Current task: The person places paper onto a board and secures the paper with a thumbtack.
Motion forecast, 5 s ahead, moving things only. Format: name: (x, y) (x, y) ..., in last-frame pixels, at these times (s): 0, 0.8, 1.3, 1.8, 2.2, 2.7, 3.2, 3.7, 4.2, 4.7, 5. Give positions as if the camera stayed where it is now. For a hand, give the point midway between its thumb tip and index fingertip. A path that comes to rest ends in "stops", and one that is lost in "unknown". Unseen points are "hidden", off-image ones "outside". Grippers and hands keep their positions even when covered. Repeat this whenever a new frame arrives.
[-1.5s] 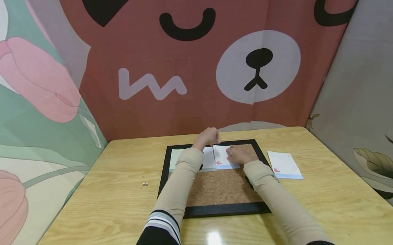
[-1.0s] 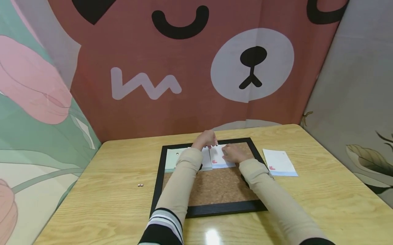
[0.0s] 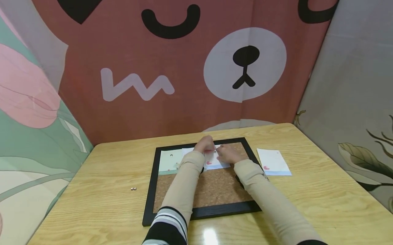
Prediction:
left hand: (214, 149) (214, 150) (214, 148) (215, 149) (215, 149) (214, 150) (214, 153) stops

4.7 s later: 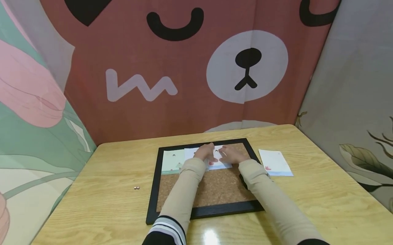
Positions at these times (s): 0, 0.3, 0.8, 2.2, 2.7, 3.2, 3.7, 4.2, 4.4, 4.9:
right hand: (221, 156) (221, 156) (221, 155) (231, 151) (238, 154) (244, 153) (254, 156) (264, 159) (268, 160) (274, 162)

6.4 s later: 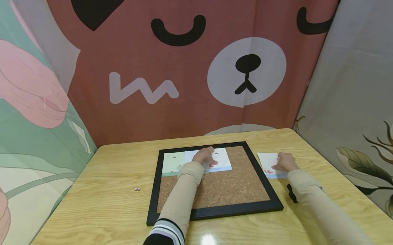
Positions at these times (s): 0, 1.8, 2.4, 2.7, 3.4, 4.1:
right hand: (279, 165) (290, 162) (287, 162) (291, 161) (285, 157) unknown

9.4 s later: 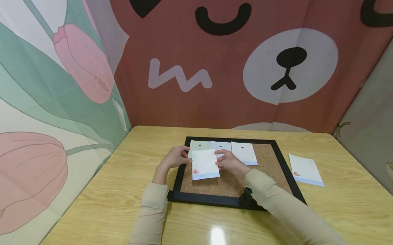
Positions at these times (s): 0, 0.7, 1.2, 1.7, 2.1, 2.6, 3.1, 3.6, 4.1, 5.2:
white note paper with pink motif and blue border: (205, 164) (200, 169) (198, 174) (200, 176) (199, 176) (196, 177) stops
left hand: (193, 156) (189, 155) (189, 157) (187, 157) (187, 157) (186, 156) (184, 156) (181, 155) (178, 155) (168, 163)
right hand: (217, 159) (212, 167) (211, 172) (210, 175) (203, 179) (201, 183) (198, 183) (193, 180) stops

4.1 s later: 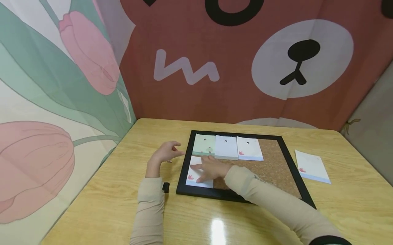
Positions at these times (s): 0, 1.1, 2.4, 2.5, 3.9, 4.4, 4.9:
small metal thumbtack: hidden (170, 162) hidden hidden (178, 153) (178, 152) (182, 151)
left hand: (183, 149) (174, 157) (171, 161) (170, 161) (180, 153) (180, 152) (183, 152)
right hand: (195, 174) (195, 174) (197, 173) (197, 173) (205, 170) stops

